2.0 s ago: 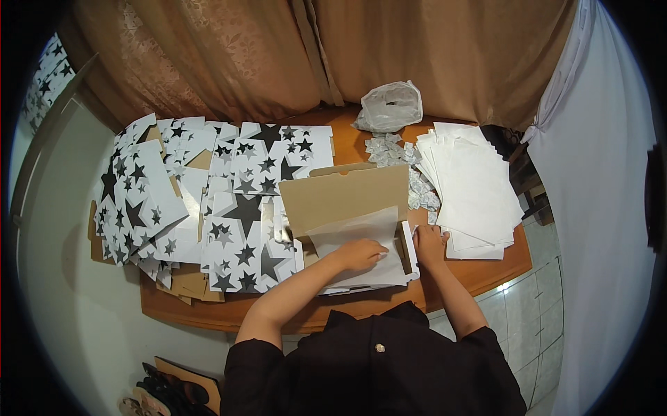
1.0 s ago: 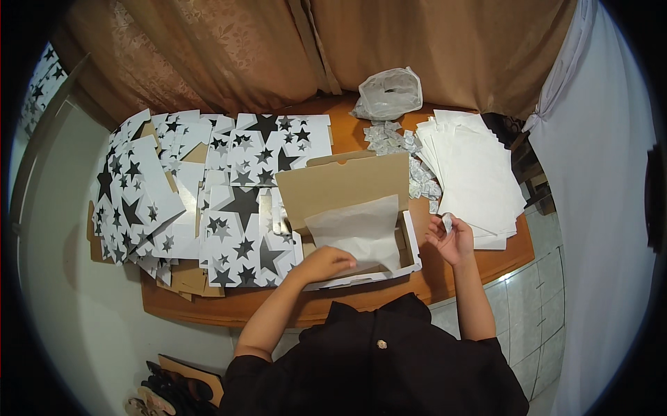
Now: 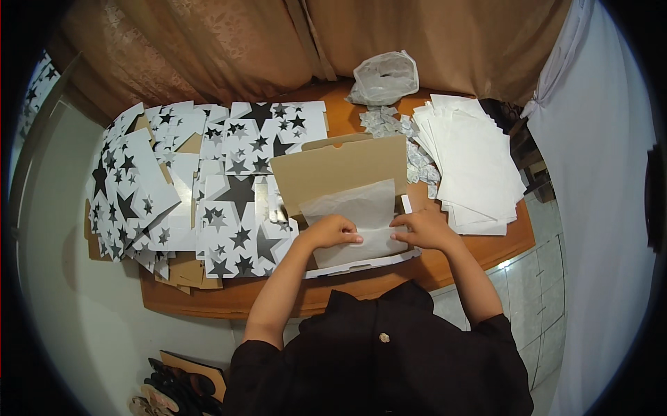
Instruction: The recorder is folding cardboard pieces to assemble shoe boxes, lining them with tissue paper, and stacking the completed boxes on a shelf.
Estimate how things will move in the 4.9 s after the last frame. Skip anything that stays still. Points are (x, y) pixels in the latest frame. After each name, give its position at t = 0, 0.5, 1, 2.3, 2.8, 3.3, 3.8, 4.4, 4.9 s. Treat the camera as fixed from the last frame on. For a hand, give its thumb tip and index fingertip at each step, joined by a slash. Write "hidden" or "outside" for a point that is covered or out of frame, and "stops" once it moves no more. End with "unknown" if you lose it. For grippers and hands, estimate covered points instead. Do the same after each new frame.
white tissue paper sheet: (356, 223) (357, 223) (354, 223) (358, 231) (359, 225) (372, 229) (370, 229) (358, 234) (352, 232)
left hand: (362, 242)/(351, 241) (335, 218)/(329, 200) (331, 208)/(327, 198) (344, 233)/(348, 226) (320, 210)/(323, 203) (366, 235)/(376, 230) (359, 243)/(369, 232) (346, 242)/(350, 234) (310, 253)/(302, 231)
right hand: (395, 237)/(398, 230) (387, 225)/(392, 223) (390, 246)/(386, 244) (378, 238)/(371, 214) (403, 197)/(401, 198) (393, 198)/(392, 198) (398, 213)/(391, 212) (374, 223)/(364, 213) (416, 222)/(415, 205)

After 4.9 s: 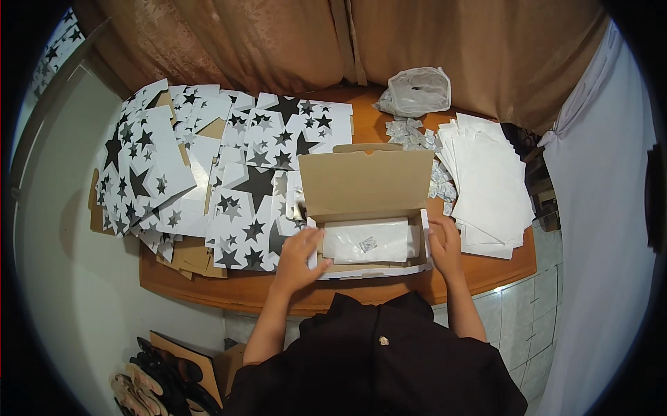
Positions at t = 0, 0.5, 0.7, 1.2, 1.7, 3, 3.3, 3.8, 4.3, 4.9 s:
star-patterned shoe box: (368, 227) (365, 224) (365, 224) (373, 226) (369, 241) (383, 232) stops
left hand: (324, 255)/(319, 232) (337, 261)/(334, 238) (338, 262)/(339, 245) (373, 281)/(374, 275) (356, 280)/(363, 280) (365, 274)/(372, 248) (364, 272)/(373, 251) (384, 269)/(383, 236) (382, 265)/(379, 237) (376, 268)/(381, 244)
right hand: (430, 236)/(432, 220) (416, 252)/(419, 226) (409, 231)/(421, 201) (385, 168)/(391, 151) (385, 274)/(384, 256) (399, 273)/(395, 262) (400, 272)/(395, 266) stops

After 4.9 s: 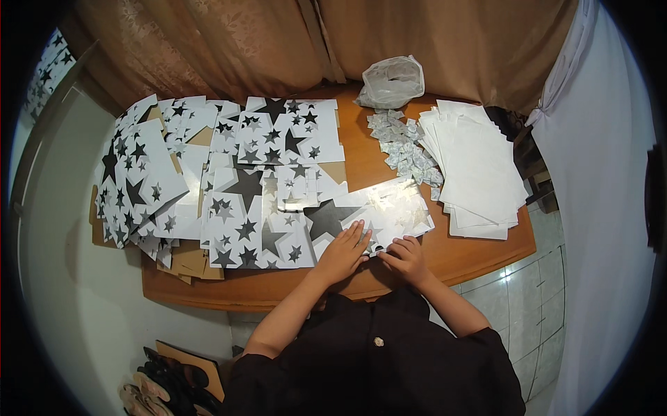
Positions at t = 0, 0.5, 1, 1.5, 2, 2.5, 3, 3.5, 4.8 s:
star-patterned shoe box: (369, 218) (370, 219) (371, 219) (372, 219) (373, 217) (375, 216) (370, 219) (373, 233) hidden
right hand: (388, 260)/(382, 255) (387, 256)/(384, 252) (381, 255)/(377, 262) (389, 255)/(379, 258) (385, 250)/(378, 254) (390, 251)/(399, 247) (392, 253)/(394, 239) (424, 236)/(459, 204) unknown

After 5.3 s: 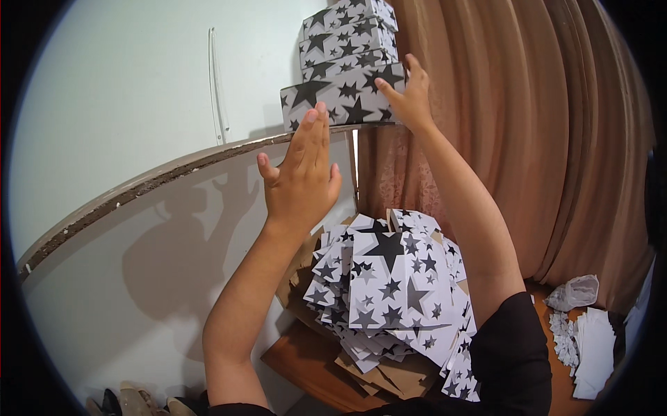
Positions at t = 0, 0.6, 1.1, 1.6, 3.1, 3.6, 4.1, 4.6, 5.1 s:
star-patterned shoe box: (344, 99) (315, 106) (307, 90) stops
star-patterned shoe box: (506, 308) (506, 308) (506, 308) (506, 308) (508, 327) (510, 357) (523, 365) (528, 365) (542, 370)
left hand: (327, 164)/(324, 114) (339, 175)/(344, 132) (417, 304)/(426, 287) (455, 401)/(469, 389) (521, 343)/(515, 337) (507, 365)/(497, 354) (532, 360)/(518, 334) (503, 369)/(505, 352) (529, 356)/(530, 348)
right hand: (376, 79)/(405, 60) (362, 102)/(361, 102) (479, 233)/(476, 226) (503, 373)/(504, 370) (587, 339)/(593, 328) (598, 326)/(589, 321) (594, 352)/(584, 342) (601, 355)/(596, 338) (606, 359)/(606, 338)

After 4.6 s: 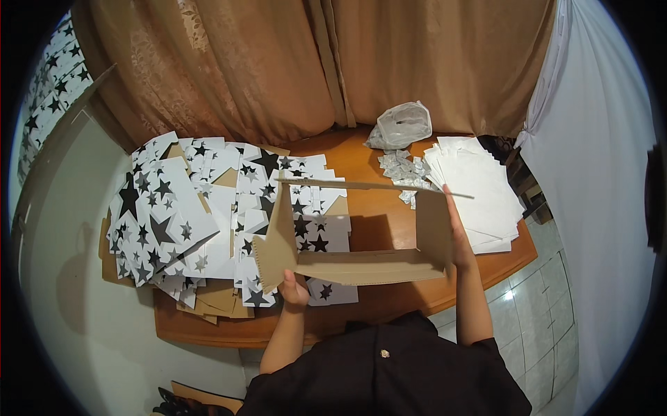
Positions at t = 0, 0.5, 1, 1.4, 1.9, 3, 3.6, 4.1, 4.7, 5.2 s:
star-patterned shoe box: (363, 234) (378, 240) (380, 238) (382, 261) (390, 267) (377, 263) (374, 268) (377, 267) (386, 276) (375, 273)
left hand: (281, 273)/(281, 247) (283, 261)/(298, 241) (303, 235)/(319, 229) (321, 251)/(335, 254) (316, 260)/(332, 253) (301, 239)/(299, 227) (308, 256)/(305, 248) (362, 247)/(364, 237) (363, 296)/(359, 255) (344, 286)/(352, 276)
right hand: (458, 227)/(448, 192) (465, 243)/(465, 194) (436, 230)/(430, 210) (443, 255)/(427, 255) (451, 245)/(450, 237) (430, 232)/(435, 221) (439, 255)/(437, 250) (424, 281)/(424, 249) (453, 273)/(443, 253) (443, 262)/(443, 246)

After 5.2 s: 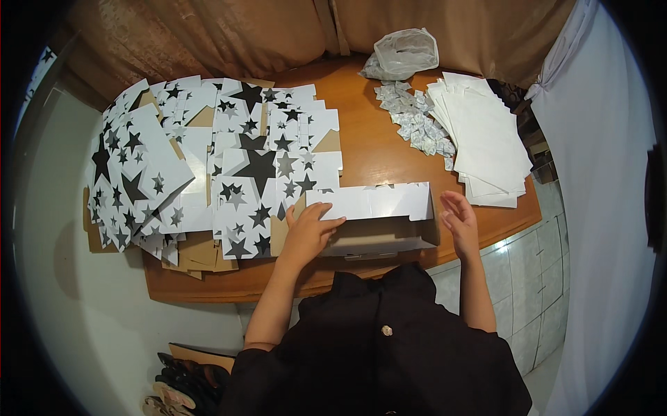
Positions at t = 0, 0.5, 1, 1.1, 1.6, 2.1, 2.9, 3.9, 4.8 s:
star-patterned shoe box: (369, 220) (369, 219) (368, 217) (366, 217) (371, 219) (369, 216) (371, 218) (333, 165) (397, 206)
left hand: (333, 233)/(343, 222) (349, 256)/(344, 220) (324, 231)/(318, 209) (291, 224)/(281, 204) (338, 237)/(312, 192) (320, 220)/(306, 195) (344, 259)/(344, 240) (341, 222)/(334, 194) (426, 256)/(418, 230)
right hand: (447, 212)/(447, 193) (415, 212)/(420, 190) (408, 216)/(414, 185) (431, 202)/(434, 184) (418, 254)/(413, 252) (419, 232)/(418, 220) (406, 251)/(406, 228) (389, 203)/(359, 162) (471, 210)/(457, 199)

